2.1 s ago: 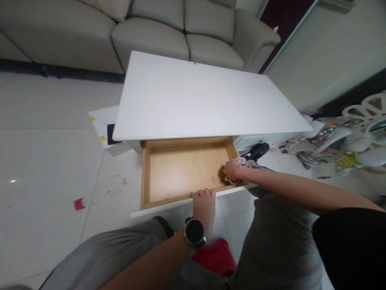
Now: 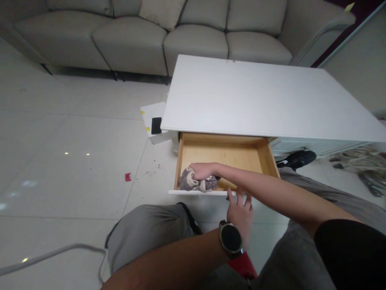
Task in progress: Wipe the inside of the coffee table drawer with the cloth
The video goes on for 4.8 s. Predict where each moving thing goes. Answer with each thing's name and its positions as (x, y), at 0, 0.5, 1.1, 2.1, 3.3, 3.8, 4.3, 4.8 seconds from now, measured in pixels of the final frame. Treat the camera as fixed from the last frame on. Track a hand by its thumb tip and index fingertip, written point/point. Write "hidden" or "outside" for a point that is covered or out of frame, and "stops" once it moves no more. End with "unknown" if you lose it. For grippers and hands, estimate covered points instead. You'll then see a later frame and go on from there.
patterned gray-purple cloth: (197, 180) (220, 180) (211, 169) (192, 159) (246, 154) (235, 153) (220, 153) (220, 153)
left hand: (251, 210)/(251, 205) (244, 208)/(253, 199) (247, 209)/(254, 200) (243, 207)/(251, 209) (253, 208)/(251, 199) stops
right hand: (194, 180)/(187, 183) (217, 182)/(210, 183) (209, 167)/(202, 166) (187, 166)/(184, 162) (245, 162)/(239, 151) (231, 163)/(228, 152) (215, 162)/(213, 151) (213, 163)/(212, 151)

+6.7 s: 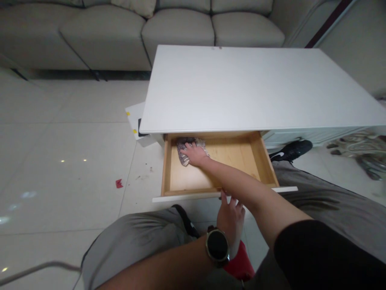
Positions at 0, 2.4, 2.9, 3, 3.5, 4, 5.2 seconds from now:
patterned gray-purple cloth: (190, 151) (243, 156) (242, 172) (235, 172) (190, 174) (196, 151) (244, 164)
left hand: (242, 209)/(243, 203) (186, 206)/(191, 197) (182, 209)/(183, 201) unknown
right hand: (190, 158)/(183, 152) (241, 167)/(233, 156) (244, 179)/(231, 174) (236, 178)/(224, 175) (187, 181)/(179, 178) (194, 161)/(188, 152) (243, 175)/(235, 162)

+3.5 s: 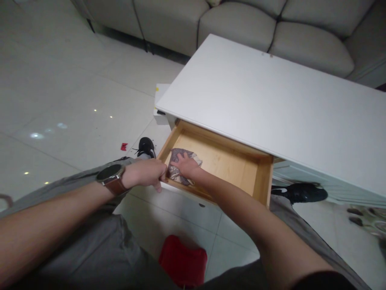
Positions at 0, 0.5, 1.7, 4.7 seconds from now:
patterned gray-purple cloth: (183, 166) (199, 147) (240, 182) (233, 183)
left hand: (161, 190)/(159, 187) (161, 191)/(162, 186) (159, 190)/(161, 187) (157, 183)/(162, 184)
right hand: (178, 171)/(172, 165) (193, 156)/(191, 145) (234, 192)/(232, 175) (226, 193)/(223, 176)

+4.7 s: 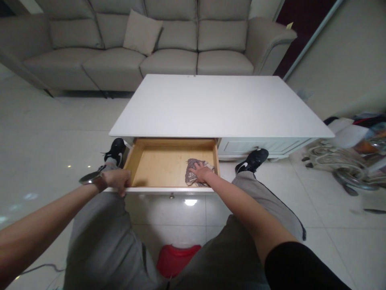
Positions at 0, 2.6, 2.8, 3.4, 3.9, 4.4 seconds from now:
patterned gray-purple cloth: (198, 172) (122, 170) (123, 168) (184, 153) (198, 151) (183, 148)
left hand: (121, 191)/(126, 190) (142, 185)/(141, 185) (140, 184)/(139, 185) (133, 181)/(137, 186) stops
right hand: (194, 182)/(189, 170) (121, 174)/(116, 176) (126, 173)/(116, 173) (186, 162)/(180, 154) (199, 154)/(199, 147) (184, 150)/(185, 143)

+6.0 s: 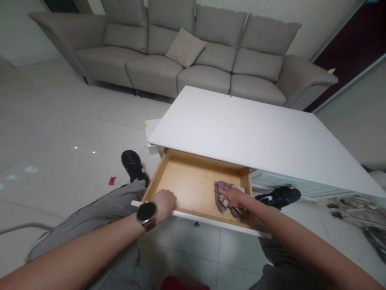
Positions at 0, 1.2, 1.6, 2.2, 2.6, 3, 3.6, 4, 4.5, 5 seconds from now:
patterned gray-purple cloth: (228, 198) (225, 188) stops
right hand: (230, 206)/(219, 192) (225, 198)/(216, 185) stops

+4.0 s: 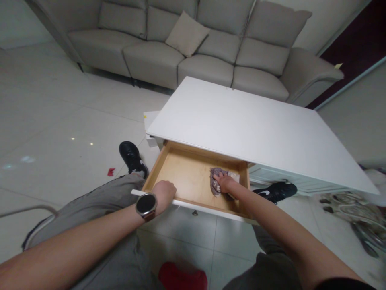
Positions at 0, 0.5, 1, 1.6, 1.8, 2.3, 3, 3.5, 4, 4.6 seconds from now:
patterned gray-purple cloth: (223, 181) (223, 181) (223, 180) (222, 181) (223, 180) (203, 168) (218, 165) (222, 188) (205, 171) (170, 178)
right hand: (223, 191)/(214, 178) (222, 191)/(214, 177) (222, 191)/(214, 177) (223, 191)/(214, 177) (222, 191)/(214, 176) (202, 177)/(197, 168) (218, 169)/(213, 167) (221, 196)/(214, 183) (203, 179)/(198, 167) (163, 189)/(162, 182)

